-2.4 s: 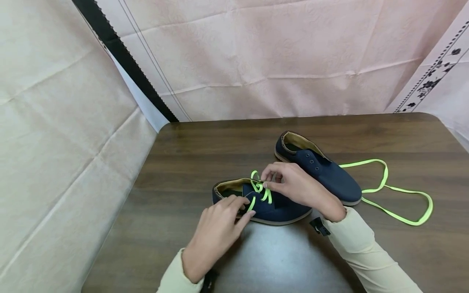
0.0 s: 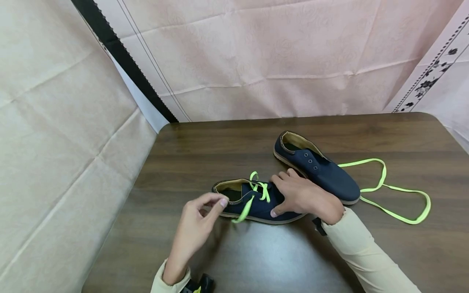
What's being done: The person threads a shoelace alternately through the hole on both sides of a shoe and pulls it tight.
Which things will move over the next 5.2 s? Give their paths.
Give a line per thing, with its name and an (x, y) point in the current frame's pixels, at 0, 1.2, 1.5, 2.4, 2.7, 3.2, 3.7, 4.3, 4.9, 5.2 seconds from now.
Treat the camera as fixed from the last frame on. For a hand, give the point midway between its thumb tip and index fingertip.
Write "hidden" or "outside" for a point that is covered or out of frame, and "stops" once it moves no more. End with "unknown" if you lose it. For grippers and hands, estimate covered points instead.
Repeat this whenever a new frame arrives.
navy blue shoe: (261, 204) (264, 204) (263, 204) (238, 196) (226, 200) (218, 203) (217, 206) (209, 198) stops
navy blue shoe: (318, 170) (318, 170) (318, 170) (316, 169) (316, 169) (315, 169) (312, 172) (295, 186) (294, 194) (296, 194)
neon green shoelace: (259, 190) (259, 190) (259, 190) (232, 183) (217, 189) (208, 192) stops
left hand: (227, 202) (255, 202) (252, 202) (220, 199) (206, 201) (196, 203) (196, 199) (220, 179) (280, 191) (288, 194)
right hand: (269, 197) (278, 202) (278, 201) (330, 187) (333, 184) (330, 185) (326, 185) (313, 191) (305, 196) (305, 196)

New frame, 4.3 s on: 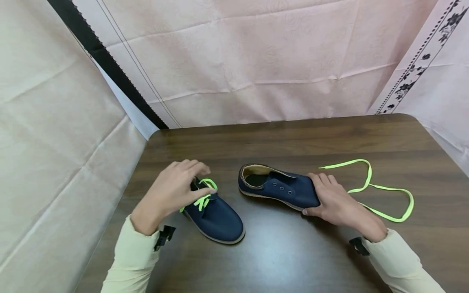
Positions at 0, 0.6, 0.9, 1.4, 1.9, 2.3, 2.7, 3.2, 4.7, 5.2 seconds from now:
navy blue shoe: (285, 189) (285, 197) stops
neon green shoelace: (372, 186) (372, 186) (372, 186) (372, 186) (382, 188) (387, 189) (388, 190) (384, 189) (353, 225) (350, 224)
left hand: (211, 184) (271, 193) (279, 197) (276, 198) (275, 198) (276, 199) (276, 199) (276, 198) (282, 195) (282, 195)
right hand: (303, 193) (295, 198) (295, 198) (297, 187) (326, 167) (327, 169) (332, 170) (324, 172) (290, 213) (289, 218)

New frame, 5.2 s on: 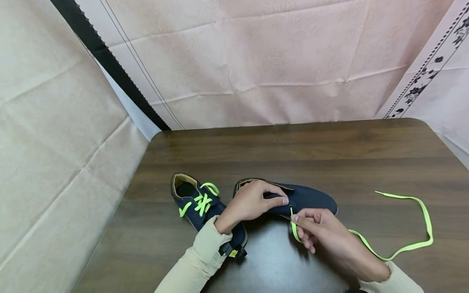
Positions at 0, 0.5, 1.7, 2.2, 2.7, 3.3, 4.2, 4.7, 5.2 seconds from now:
neon green shoelace: (359, 235) (361, 237) (308, 226) (305, 221) (315, 225) (325, 230) (322, 231) stops
left hand: (286, 201) (287, 202) (288, 199) (290, 189) (285, 182) (284, 186) (290, 183) (286, 178) (286, 177)
right hand: (293, 226) (293, 223) (295, 209) (288, 200) (291, 191) (306, 170) (301, 183) (296, 195) (294, 196)

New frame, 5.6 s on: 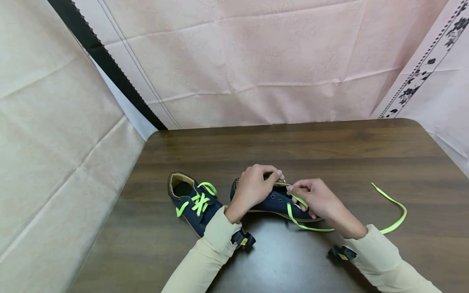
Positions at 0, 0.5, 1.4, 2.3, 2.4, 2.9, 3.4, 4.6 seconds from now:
neon green shoelace: (317, 230) (316, 229) (314, 229) (310, 227) (309, 225) (306, 218) (308, 215) (312, 217)
left hand: (281, 175) (286, 180) (284, 163) (283, 156) (282, 154) (281, 150) (279, 147) (292, 160)
right hand: (287, 191) (285, 192) (289, 197) (291, 193) (291, 192) (291, 191) (292, 189) (291, 168)

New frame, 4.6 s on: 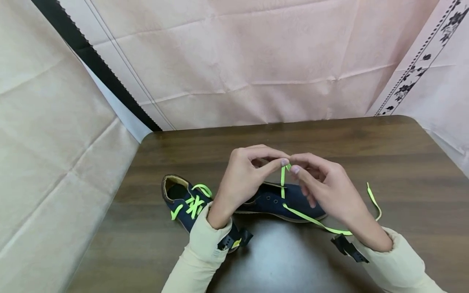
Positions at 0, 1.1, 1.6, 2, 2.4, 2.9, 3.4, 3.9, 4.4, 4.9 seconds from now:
left hand: (287, 161) (280, 164) (270, 183) (271, 185) (270, 191) (271, 197) (270, 196) (270, 196) (272, 199) (269, 200)
right hand: (286, 168) (291, 168) (291, 172) (293, 172) (294, 176) (293, 191) (285, 194) (287, 186) (286, 192) (282, 195)

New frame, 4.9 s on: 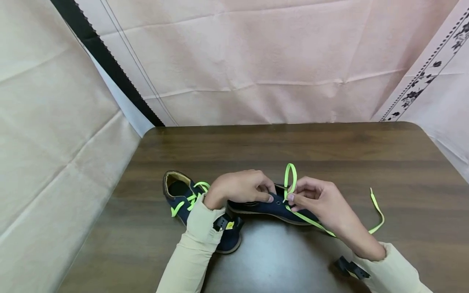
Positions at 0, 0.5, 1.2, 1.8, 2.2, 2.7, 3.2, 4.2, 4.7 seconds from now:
neon green shoelace: (309, 221) (292, 195) (287, 189) (287, 193) (286, 192) (288, 205) stops
left hand: (272, 201) (270, 199) (270, 198) (273, 196) (274, 199) (262, 188) (256, 175) (265, 178) (273, 186)
right hand: (286, 197) (285, 202) (283, 205) (279, 209) (275, 209) (281, 192) (289, 187) (283, 191) (282, 188)

